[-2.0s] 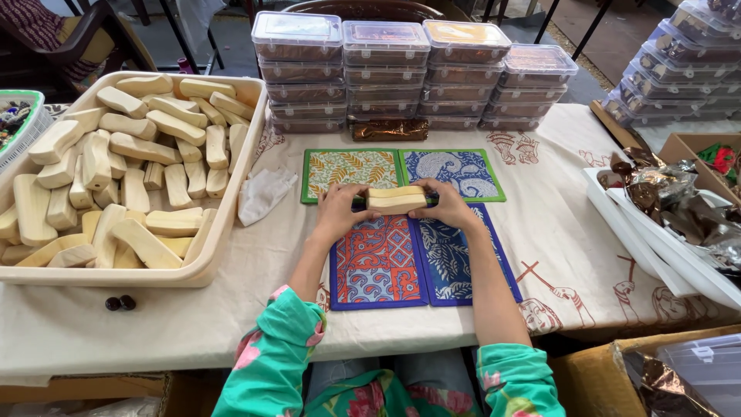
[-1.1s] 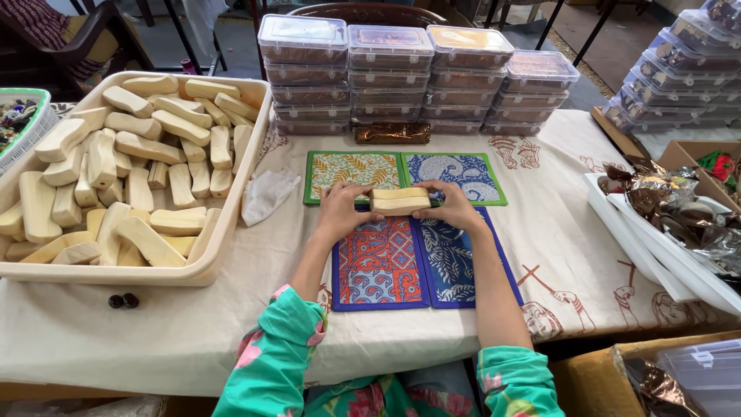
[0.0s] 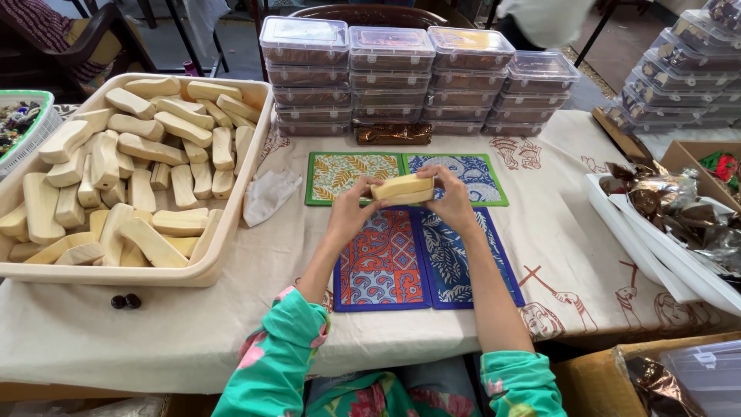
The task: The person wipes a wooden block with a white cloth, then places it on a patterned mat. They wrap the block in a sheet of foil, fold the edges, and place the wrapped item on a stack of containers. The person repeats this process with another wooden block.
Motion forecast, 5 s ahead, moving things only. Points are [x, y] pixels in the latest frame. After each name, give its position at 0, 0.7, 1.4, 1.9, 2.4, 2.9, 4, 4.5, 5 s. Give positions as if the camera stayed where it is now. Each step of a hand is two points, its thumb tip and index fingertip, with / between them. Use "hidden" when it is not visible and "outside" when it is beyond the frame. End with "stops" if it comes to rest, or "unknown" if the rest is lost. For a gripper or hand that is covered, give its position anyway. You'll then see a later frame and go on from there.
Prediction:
brown and silver foil sheet: [660, 388] [660, 388] [660, 388] [660, 388] [660, 388] [700, 383] [360, 171] [358, 166] [404, 183]
left hand: [387, 207]/[380, 186] [384, 213]/[373, 187] [392, 217]/[373, 176] [393, 208]/[383, 183] [393, 208]/[382, 185] [393, 207]/[381, 180] [351, 163]/[339, 174] [363, 176]/[341, 155] [357, 164]/[318, 139]
right hand: [416, 205]/[417, 176] [414, 218]/[408, 185] [420, 195]/[423, 168] [622, 48]/[626, 42] [736, 234]/outside [735, 366]/[720, 331] [394, 176]/[401, 153] [398, 193]/[399, 188] [460, 157]/[457, 159]

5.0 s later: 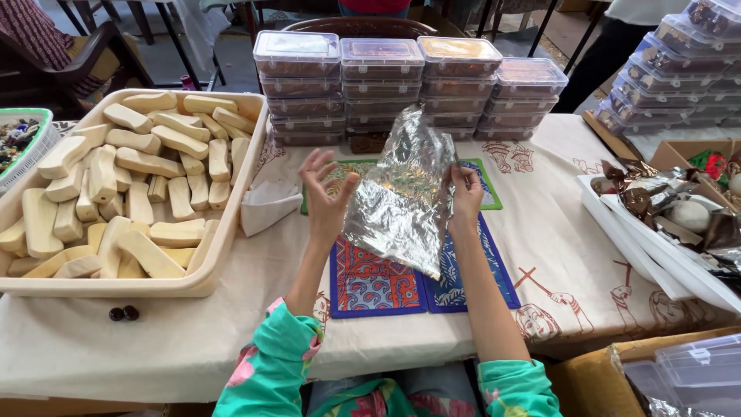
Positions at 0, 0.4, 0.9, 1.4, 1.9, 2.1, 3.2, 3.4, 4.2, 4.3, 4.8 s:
pair of pale wooden blocks with dark knobs: [396, 212] [396, 212] [396, 212] [409, 209] [430, 163] [407, 191] [409, 228] [410, 232] [407, 231] [405, 236] [412, 234]
brown and silver foil sheet: [402, 195] [395, 205] [371, 201] [361, 206] [378, 214] [385, 220] [390, 232] [392, 231] [393, 220] stops
left hand: [356, 177]/[317, 153] [373, 196]/[347, 167] [400, 222]/[386, 184] [395, 218]/[373, 170] [411, 249]/[394, 189] [409, 250]/[394, 191] [402, 247]/[395, 219] [404, 251]/[390, 225] [388, 202]/[386, 197] [389, 200]/[388, 195] [403, 259]/[384, 229]
right hand: [456, 167]/[453, 169] [441, 171]/[443, 171] [442, 178]/[441, 162] [410, 227]/[406, 195] [438, 184]/[437, 167] [421, 204]/[411, 180] [420, 243]/[412, 208] [422, 246]/[414, 215] [418, 251]/[411, 218] [417, 254]/[410, 222] [421, 256]/[415, 223]

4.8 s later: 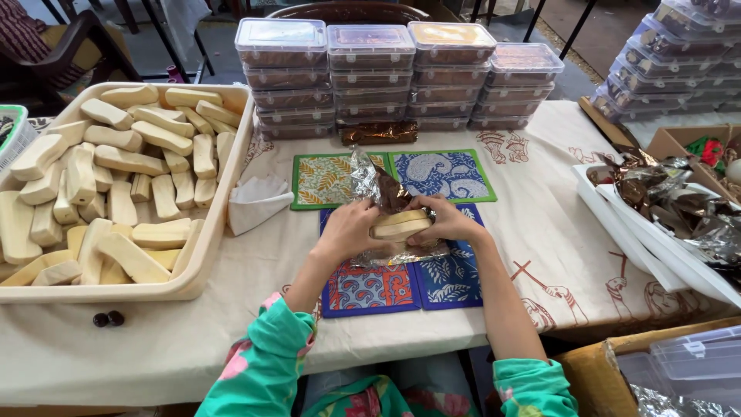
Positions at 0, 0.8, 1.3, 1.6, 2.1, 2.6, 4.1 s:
left hand: [394, 250]/[375, 220] [382, 246]/[384, 208] [384, 249]/[388, 218] [408, 270]/[396, 239] [399, 241]/[392, 234] [391, 248]/[389, 225] [399, 197]/[379, 204]
right hand: [413, 246]/[407, 213] [413, 247]/[407, 200] [415, 247]/[409, 180] [418, 246]/[405, 193] [415, 250]/[400, 208] [417, 247]/[401, 215] [414, 208]/[412, 207]

